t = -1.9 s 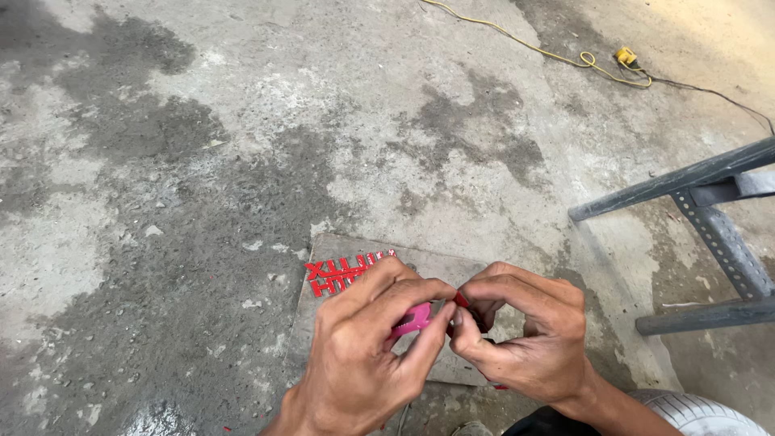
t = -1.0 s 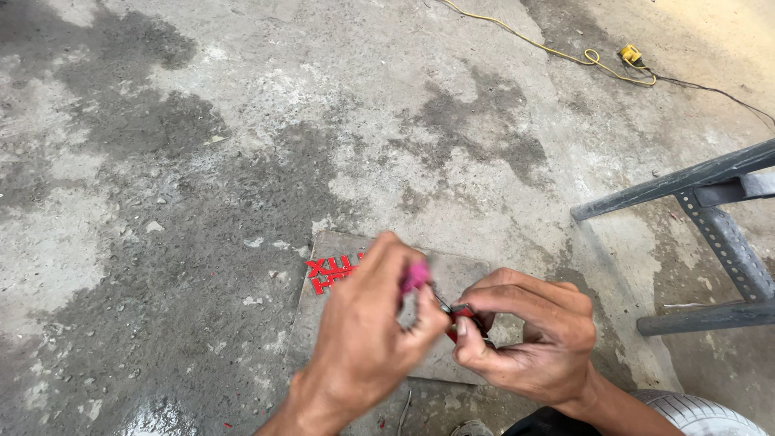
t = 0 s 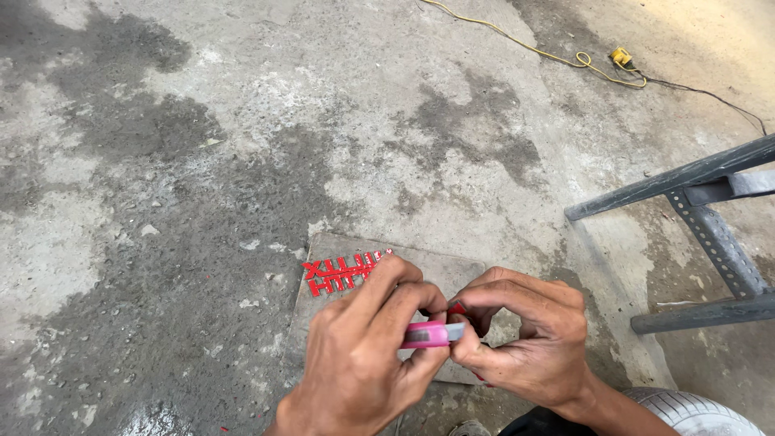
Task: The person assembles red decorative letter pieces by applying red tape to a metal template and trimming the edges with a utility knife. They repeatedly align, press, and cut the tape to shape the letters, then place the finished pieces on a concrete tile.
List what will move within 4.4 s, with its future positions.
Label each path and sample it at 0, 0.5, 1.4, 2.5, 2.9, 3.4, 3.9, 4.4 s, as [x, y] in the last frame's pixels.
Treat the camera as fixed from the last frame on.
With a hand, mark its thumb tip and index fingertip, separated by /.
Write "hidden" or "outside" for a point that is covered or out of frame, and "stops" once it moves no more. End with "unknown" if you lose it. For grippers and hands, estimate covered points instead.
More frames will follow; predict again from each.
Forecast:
pink utility knife: [421, 335] [321, 314] [386, 311] [357, 297] [330, 276] [377, 284] [479, 287] [479, 279]
chrome letter emblem with red tape backing: [466, 329] [467, 339] [468, 369] [457, 342] [443, 320] [474, 290] [520, 297] [513, 285]
left hand: [440, 333]/[430, 309] [369, 276]/[363, 287] [433, 304]/[440, 279] [423, 311]/[433, 282] [398, 269]/[397, 269] [388, 293]/[398, 269] [457, 308]/[459, 282] [450, 299]/[462, 269]
right hand: [455, 319]/[458, 299] [468, 309]/[469, 296] [446, 315]/[438, 302] [436, 311]/[411, 313] [446, 278]/[422, 265] [469, 266]/[465, 252] [499, 272]/[509, 261] [497, 270]/[516, 257]

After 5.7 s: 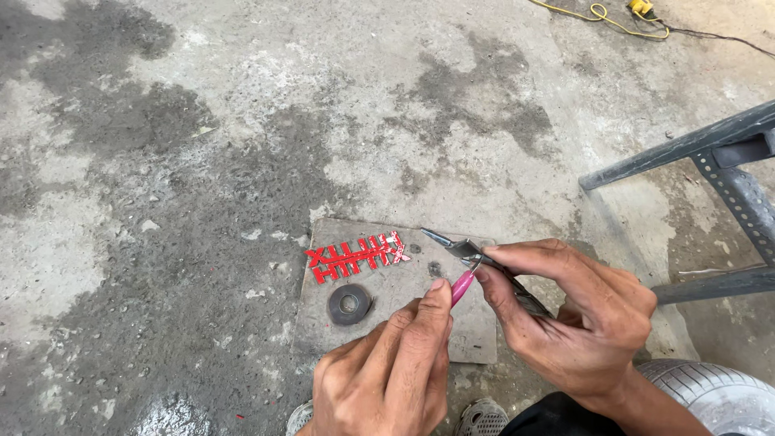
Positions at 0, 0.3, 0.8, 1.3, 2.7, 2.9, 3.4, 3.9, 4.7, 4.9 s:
pink utility knife: [459, 289] [463, 285] [465, 286] [456, 285] [427, 314] [428, 316] [428, 314] [433, 316] [428, 310] [429, 348]
chrome letter emblem with red tape backing: [505, 279] [509, 279] [502, 275] [501, 281] [491, 348] [490, 349] [488, 352] [489, 347] [490, 349] [487, 342]
left hand: [438, 317]/[435, 282] [443, 313]/[440, 278] [442, 316]/[443, 282] [425, 327]/[433, 283] [434, 314]/[427, 295] [429, 314]/[424, 298] [433, 315]/[429, 299] [427, 315]/[429, 299] [427, 311]/[429, 298] [421, 344]/[427, 326]
right hand: [483, 261]/[500, 242] [489, 270]/[505, 252] [492, 267]/[504, 248] [484, 262]/[494, 247] [485, 305]/[467, 315] [487, 307]/[467, 318] [482, 308]/[465, 313] [487, 294]/[464, 301] [490, 300]/[468, 303] [490, 293]/[462, 290]

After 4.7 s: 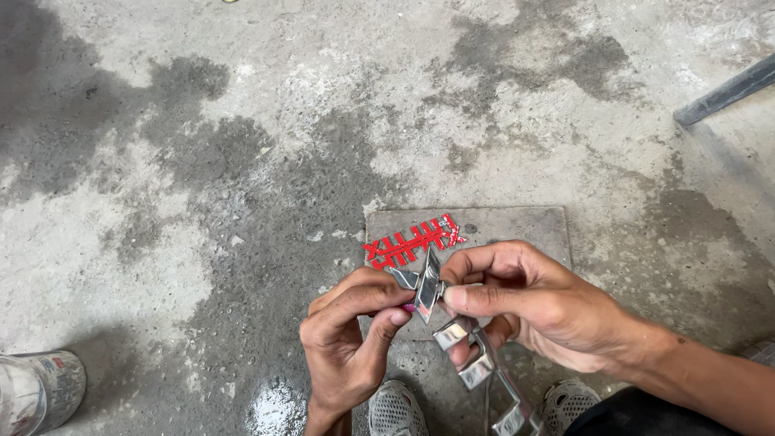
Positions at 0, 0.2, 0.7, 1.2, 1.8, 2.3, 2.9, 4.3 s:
pink utility knife: [407, 309] [397, 348] [378, 336] [388, 337] [383, 353] [283, 367] [316, 320] [402, 311]
chrome letter emblem with red tape backing: [469, 344] [467, 337] [448, 371] [451, 377] [448, 383] [435, 361] [424, 352] [451, 320]
left hand: [407, 309]/[406, 297] [392, 343]/[392, 327] [372, 342]/[366, 324] [380, 345]/[377, 327] [374, 360]/[373, 342] [344, 403]/[338, 332] [362, 304]/[363, 302] [402, 321]/[382, 281]
right hand: [460, 295]/[447, 298] [463, 288]/[444, 284] [447, 328]/[431, 320] [448, 340]/[440, 338] [455, 337]/[429, 312] [429, 317]/[420, 334] [409, 310]/[396, 291] [449, 284]/[453, 272]

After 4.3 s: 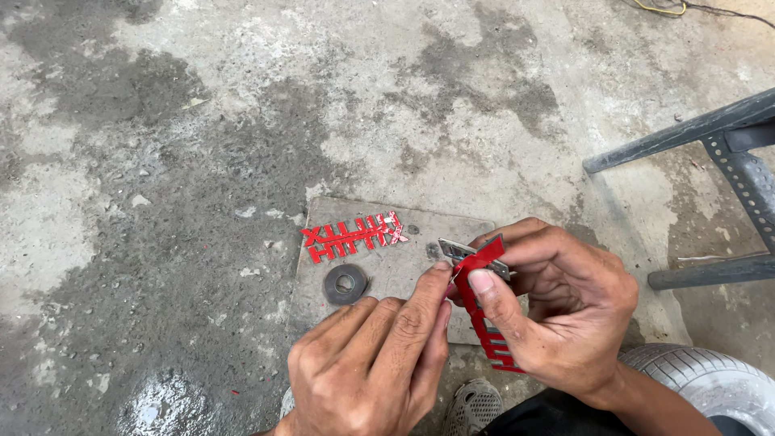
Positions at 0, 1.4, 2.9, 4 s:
chrome letter emblem with red tape backing: [482, 308] [486, 299] [479, 297] [457, 281]
left hand: [436, 304]/[434, 255] [435, 331]/[432, 268] [444, 289]/[437, 253] [438, 312]/[425, 259]
right hand: [483, 270]/[490, 258] [470, 281]/[490, 270] [484, 256]/[489, 234] [473, 257]/[480, 238]

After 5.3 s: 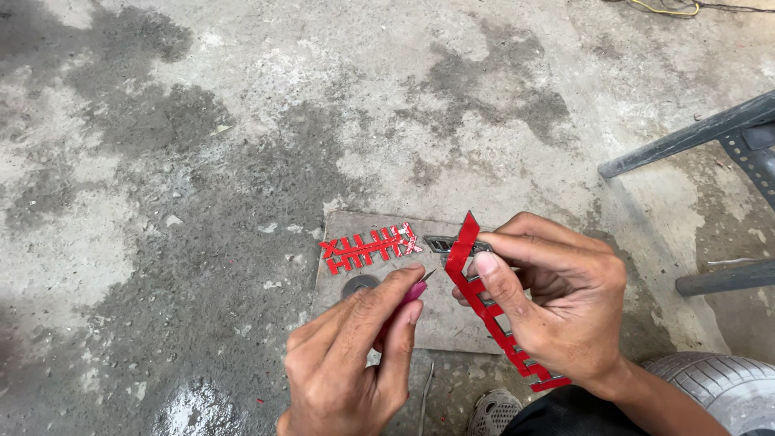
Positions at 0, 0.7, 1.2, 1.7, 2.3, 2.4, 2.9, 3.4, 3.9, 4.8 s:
pink utility knife: [407, 299] [395, 300] [396, 312] [411, 316] [438, 297] [438, 296] [440, 289] [441, 288] [436, 288] [427, 306]
chrome letter emblem with red tape backing: [490, 314] [486, 318] [482, 325] [476, 315] [469, 306] [469, 305] [466, 303] [466, 302] [462, 289] [474, 331]
left hand: [413, 293]/[407, 264] [401, 299]/[403, 270] [408, 309]/[409, 278] [425, 305]/[413, 277] [434, 296]/[426, 263] [434, 298]/[426, 262] [433, 296]/[425, 264] [433, 296]/[424, 264] [432, 306]/[423, 263] [433, 306]/[414, 273]
right hand: [487, 255]/[475, 241] [479, 259]/[464, 245] [475, 267]/[460, 253] [466, 270]/[460, 252] [463, 273]/[467, 252] [463, 273]/[467, 252] [462, 271]/[468, 253] [460, 272]/[469, 252] [462, 268]/[460, 248] [476, 276]/[472, 262]

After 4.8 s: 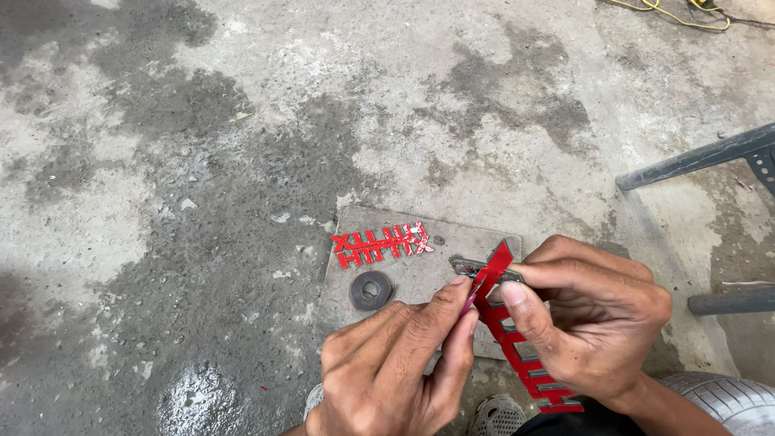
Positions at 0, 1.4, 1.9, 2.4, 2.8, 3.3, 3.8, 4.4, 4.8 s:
pink utility knife: [467, 304] [441, 297] [397, 321] [403, 330] [421, 330] [447, 327] [397, 338] [417, 318] [423, 317]
chrome letter emblem with red tape backing: [507, 333] [493, 316] [510, 335] [496, 313] [497, 306] [497, 295] [501, 296] [508, 291] [497, 286]
left hand: [471, 305]/[458, 269] [451, 291]/[437, 261] [448, 300]/[448, 283] [467, 298]/[458, 282] [464, 288]/[457, 284] [448, 270]/[450, 269] [442, 287]/[444, 265] [470, 273]/[467, 263] [424, 247]/[420, 244]
right hand: [513, 277]/[509, 263] [496, 260]/[498, 251] [513, 280]/[507, 269] [496, 286]/[506, 264] [494, 286]/[501, 263] [494, 288]/[496, 260] [507, 273]/[513, 249] [504, 278]/[511, 249] [499, 276]/[506, 251]

